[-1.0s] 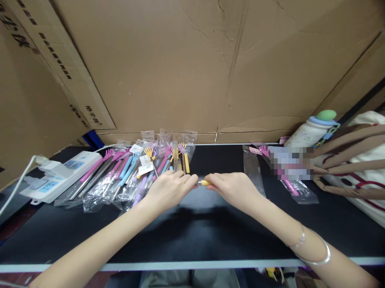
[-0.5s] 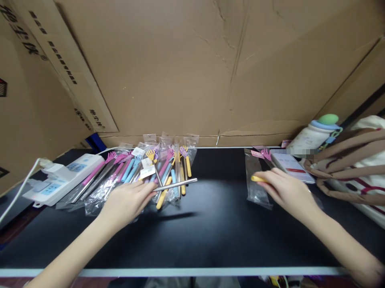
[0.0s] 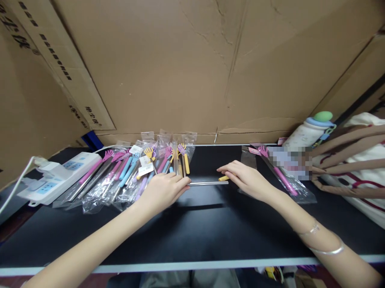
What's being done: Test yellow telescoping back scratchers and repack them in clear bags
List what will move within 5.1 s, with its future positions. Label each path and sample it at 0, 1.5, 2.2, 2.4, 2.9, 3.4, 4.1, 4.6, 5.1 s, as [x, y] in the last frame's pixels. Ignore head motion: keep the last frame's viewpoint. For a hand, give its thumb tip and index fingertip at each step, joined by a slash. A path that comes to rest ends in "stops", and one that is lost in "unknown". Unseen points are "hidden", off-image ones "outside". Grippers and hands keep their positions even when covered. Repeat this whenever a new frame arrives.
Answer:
yellow telescoping back scratcher: [208, 183] [203, 178] [204, 181] [204, 184] [202, 177] [200, 187] [200, 179] [199, 185] [201, 191]
left hand: [188, 185]/[182, 185] [179, 181]/[178, 177] [179, 184]/[182, 177] [178, 185]/[184, 178] [176, 180]/[175, 176] [180, 187]/[183, 182] [175, 180]/[174, 179] [181, 184]/[178, 182] [191, 190]/[187, 190]
right hand: [227, 173]/[220, 172] [225, 179]/[217, 175] [226, 182]/[221, 179] [225, 184]/[220, 183] [231, 180]/[228, 177] [223, 187]/[223, 196] [231, 180]/[228, 179] [225, 180]/[228, 189] [222, 180]/[225, 192]

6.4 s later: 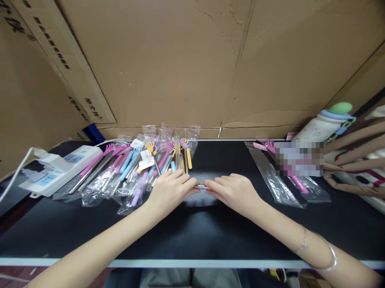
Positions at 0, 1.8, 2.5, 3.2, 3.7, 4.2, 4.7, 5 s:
yellow telescoping back scratcher: [202, 187] [203, 176] [192, 183] [199, 193] [202, 184] [201, 172] [200, 174] [200, 167]
left hand: [200, 187]/[193, 185] [126, 171]/[121, 172] [126, 175]/[123, 180] [183, 190]/[176, 192] [195, 184]/[187, 186] [180, 173]/[173, 170] [181, 174]/[175, 173] [177, 166]/[171, 155]
right hand: [208, 188]/[210, 187] [277, 176]/[277, 175] [258, 185]/[247, 179] [217, 195]/[214, 191] [206, 185]/[207, 180] [226, 173]/[224, 171] [224, 177]/[223, 177] [226, 173]/[225, 175]

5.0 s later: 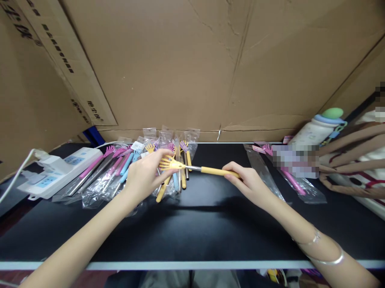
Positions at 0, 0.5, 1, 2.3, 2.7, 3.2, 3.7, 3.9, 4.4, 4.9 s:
yellow telescoping back scratcher: [200, 169] [195, 174] [202, 187] [203, 173] [203, 172] [208, 193] [202, 185] [203, 183] [207, 175] [208, 181]
left hand: [177, 168]/[172, 157] [172, 163]/[172, 158] [191, 185]/[190, 184] [99, 176]/[102, 176] [92, 171]/[96, 173] [159, 185]/[159, 191] [194, 184]/[188, 189] [195, 181]/[188, 187] [169, 174]/[161, 178] [104, 174]/[100, 181]
right hand: [225, 175]/[224, 176] [217, 183]/[216, 192] [212, 191]/[205, 188] [296, 170]/[295, 168] [302, 171]/[301, 170] [238, 192]/[237, 193] [208, 185]/[211, 190] [206, 182]/[211, 186] [235, 175]/[238, 176] [305, 179]/[305, 178]

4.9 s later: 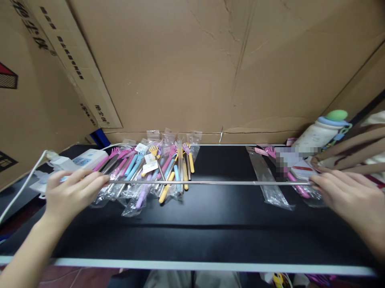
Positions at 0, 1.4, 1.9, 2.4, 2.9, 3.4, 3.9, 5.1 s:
left hand: [110, 175]/[106, 181] [198, 183]/[191, 189] [194, 183]/[186, 187] [158, 174]/[152, 176] [109, 176]/[106, 182] [107, 174]/[110, 169] [108, 172]/[105, 171] [197, 183]/[197, 176]
right hand: [308, 182]/[308, 181] [210, 183]/[213, 188] [215, 184]/[220, 187] [267, 178]/[270, 177] [318, 182]/[316, 185] [311, 180]/[313, 176] [313, 187]/[310, 181] [217, 190]/[217, 192]

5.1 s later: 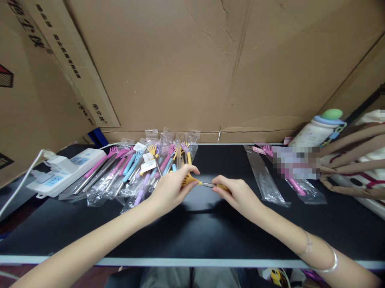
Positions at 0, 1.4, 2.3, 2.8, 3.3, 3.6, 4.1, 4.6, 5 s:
clear plastic bag: [263, 175] [263, 175] [263, 175] [263, 175] [263, 175] [263, 175] [263, 171] [237, 151] [217, 167]
left hand: [195, 181]/[195, 174] [211, 195]/[211, 187] [215, 220]/[217, 207] [214, 218]/[218, 209] [213, 216]/[222, 209] [212, 215]/[222, 209] [213, 215]/[222, 209] [210, 203]/[216, 188] [206, 189]/[211, 175]
right hand: [214, 188]/[215, 189] [208, 178]/[208, 175] [210, 181]/[210, 179] [214, 180]/[210, 180] [228, 177]/[223, 175] [273, 194]/[265, 184] [280, 197]/[277, 194] [279, 161]/[284, 158] [234, 178]/[235, 184]

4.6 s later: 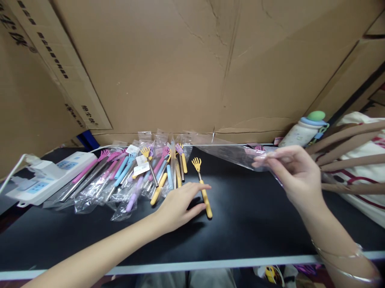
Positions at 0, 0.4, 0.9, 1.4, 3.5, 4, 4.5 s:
yellow telescoping back scratcher: [203, 188] [203, 188] [203, 188] [203, 188] hidden hidden [237, 223]
clear plastic bag: [229, 152] [209, 168] [199, 171] [194, 171] [205, 167] [205, 170] [208, 172]
left hand: [204, 204]/[209, 189] [200, 190]/[204, 176] [204, 200]/[209, 194] [198, 192]/[198, 193] [212, 188]/[209, 184] [210, 185]/[210, 182] [216, 195]/[211, 187]
right hand: [267, 161]/[272, 158] [227, 179]/[227, 184] [217, 196]/[213, 191] [210, 208]/[207, 204] unknown

